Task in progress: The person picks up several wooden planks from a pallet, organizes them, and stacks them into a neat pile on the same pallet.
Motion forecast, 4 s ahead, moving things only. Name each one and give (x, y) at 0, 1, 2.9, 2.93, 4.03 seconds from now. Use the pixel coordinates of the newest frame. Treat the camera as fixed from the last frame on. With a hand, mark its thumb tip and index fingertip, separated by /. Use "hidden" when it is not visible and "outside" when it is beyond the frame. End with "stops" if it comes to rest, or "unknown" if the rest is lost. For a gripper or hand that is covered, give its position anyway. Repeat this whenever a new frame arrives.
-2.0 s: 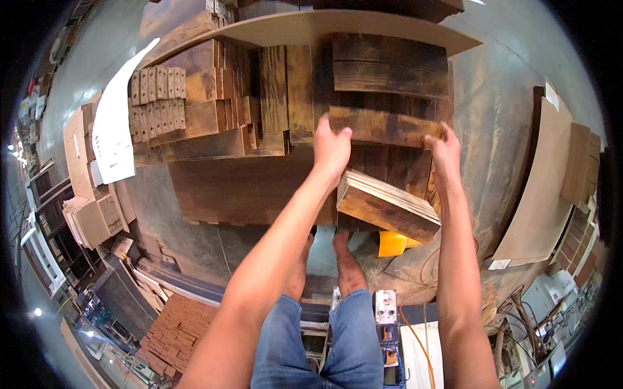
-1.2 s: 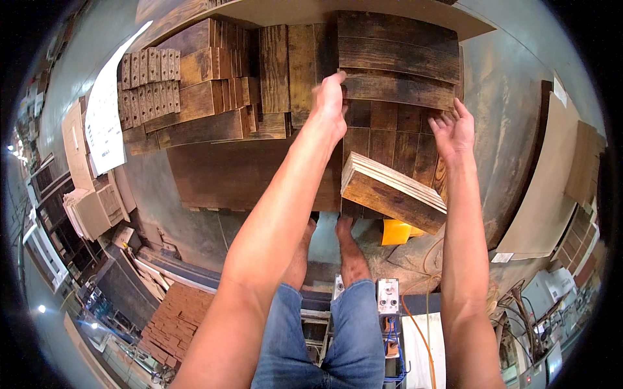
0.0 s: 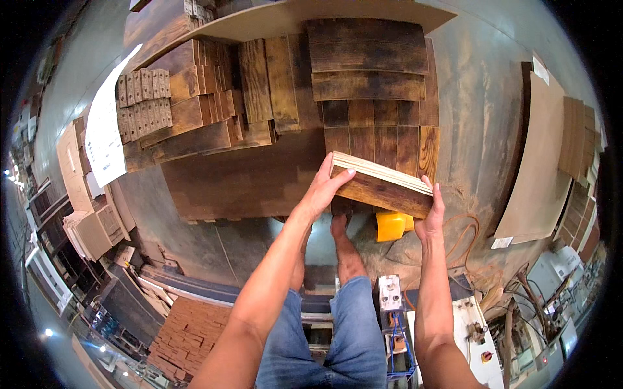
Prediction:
brown plank bundle: (382, 185) (374, 113) (370, 139) (369, 139) (373, 123)
left hand: (353, 171)/(334, 154) (331, 117)/(310, 108) (340, 149)/(317, 133) (338, 149)/(315, 135) (320, 112)/(317, 114)
right hand: (440, 186)/(423, 177) (424, 121)/(427, 113) (415, 142)/(427, 134) (415, 142)/(427, 135) (429, 108)/(426, 112)

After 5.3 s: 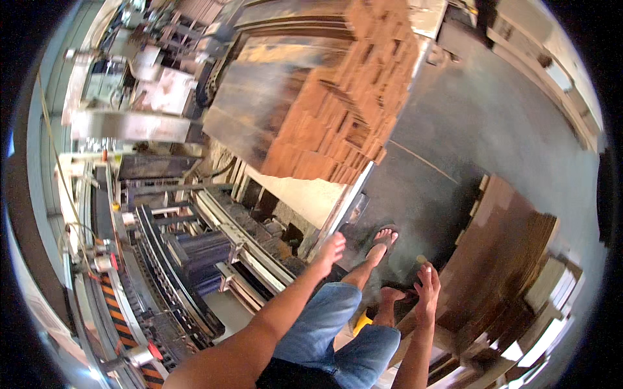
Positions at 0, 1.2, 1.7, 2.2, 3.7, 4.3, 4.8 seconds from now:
thick stack of brown planks: hidden (287, 191) (282, 212) (300, 253) (391, 344) (410, 363) (411, 371)
left hand: (339, 234)/(343, 236) (246, 145)/(263, 144) (245, 155)/(264, 153) (276, 174)/(301, 171) (442, 343)/(440, 332) (454, 373)/(447, 355) outside/(448, 369)
right hand: (431, 269)/(428, 263) (370, 152)/(353, 159) (372, 161)/(358, 164) (407, 242)/(391, 225) (402, 379)/(409, 371) outside outside

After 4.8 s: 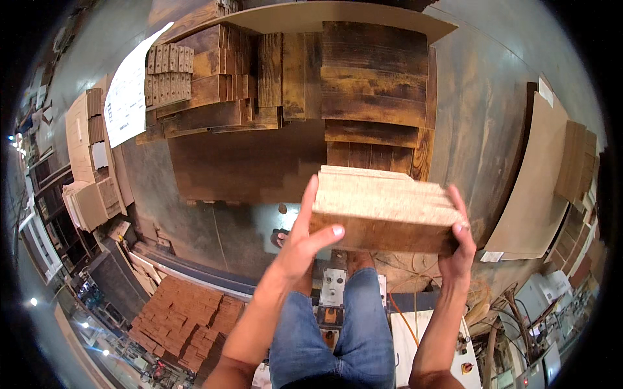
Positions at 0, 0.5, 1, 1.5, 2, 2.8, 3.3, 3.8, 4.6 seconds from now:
thick stack of brown planks: (384, 209) (366, 199) stops
small bundle of dark planks: (385, 231) (379, 142) (385, 141) (382, 145) (385, 183) (451, 104) (440, 97) (436, 96) (434, 97)
left hand: (339, 225)/(320, 180) (343, 135)/(332, 121) (350, 132)/(338, 125) (347, 139)/(333, 125) (357, 190)/(345, 128) (339, 86)/(315, 78) (336, 80)/(318, 70) (332, 77)/(314, 72) (283, 168)/(291, 156)
right hand: (458, 226)/(450, 188) (433, 140)/(431, 128) (434, 143)/(432, 131) (431, 151)/(430, 133) (421, 215)/(444, 152) (456, 104)/(449, 103) (445, 90)/(436, 96) (434, 87)/(445, 88) (408, 204)/(401, 169)

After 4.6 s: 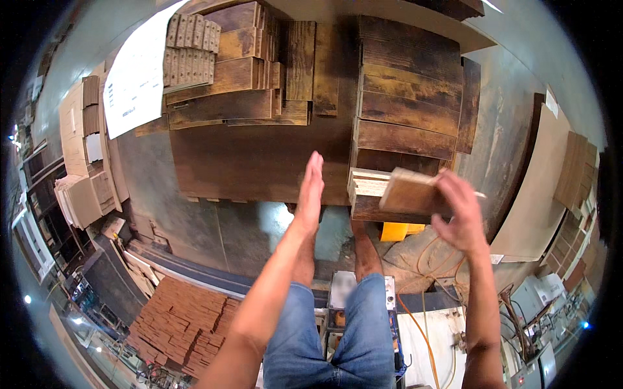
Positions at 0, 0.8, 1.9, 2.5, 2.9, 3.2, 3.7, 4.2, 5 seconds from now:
thick stack of brown planks: (375, 199) (407, 198) (397, 204) (350, 239) (327, 238) (315, 240) (339, 245) (381, 237) (393, 205)
left hand: (318, 168)/(319, 153) (349, 168)/(352, 165) (349, 179)/(344, 174) (317, 210)/(311, 199) (284, 212)/(287, 200) (278, 214)/(279, 203) (302, 216)/(301, 203) (366, 189)/(356, 177) (363, 150)/(370, 163)
right hand: (444, 211)/(443, 177) (470, 177)/(441, 173) (454, 192)/(434, 184) (406, 244)/(390, 230) (395, 228)/(379, 216) (385, 227)/(367, 217) (394, 254)/(384, 237) (421, 252)/(409, 236) (437, 227)/(422, 211)

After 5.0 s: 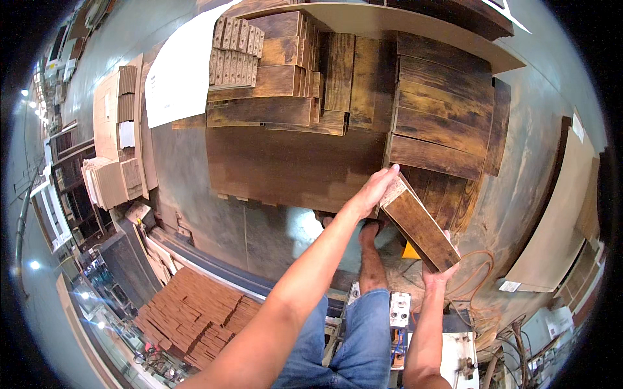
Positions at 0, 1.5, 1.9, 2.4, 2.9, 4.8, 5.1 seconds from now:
dark brown wooden plank: hidden (435, 216) (283, 127) (281, 135) (303, 152) hidden hidden
brown wooden plank: hidden hidden hidden hidden hidden (375, 73) (364, 86)
left hand: (394, 166)/(400, 179) (311, 302)/(297, 291) (306, 299)/(292, 287) (300, 296)/(288, 285) (295, 298)/(283, 285) (378, 108)/(355, 95) (374, 122)/(347, 113)
right hand: (458, 248)/(446, 231) (439, 243)/(453, 218) (306, 147)/(297, 127) (298, 125)/(285, 110) (319, 179)/(324, 157) (366, 318)/(382, 304) (367, 313)/(382, 299)

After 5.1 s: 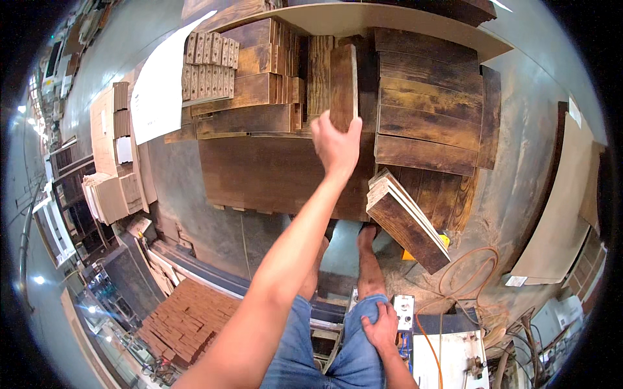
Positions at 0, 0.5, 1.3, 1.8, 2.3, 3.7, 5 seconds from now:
brown wooden plank: (343, 86) (392, 221) (409, 232) stops
yellowish wooden plank: hidden (345, 85) (345, 85) (345, 85) (349, 92) (317, 206) (367, 165)
left hand: (356, 122)/(328, 115) (411, 284)/(394, 260) (343, 191)/(350, 182) (314, 205)/(318, 200) (300, 237)/(305, 233) (273, 190)/(302, 178) (365, 166)/(357, 158)
right hand: (365, 318)/(381, 303) (386, 258)/(423, 224) (399, 273)/(417, 252) (342, 166)/(347, 166) (366, 106)/(357, 106) (343, 267)/(364, 253) (346, 271)/(352, 267)

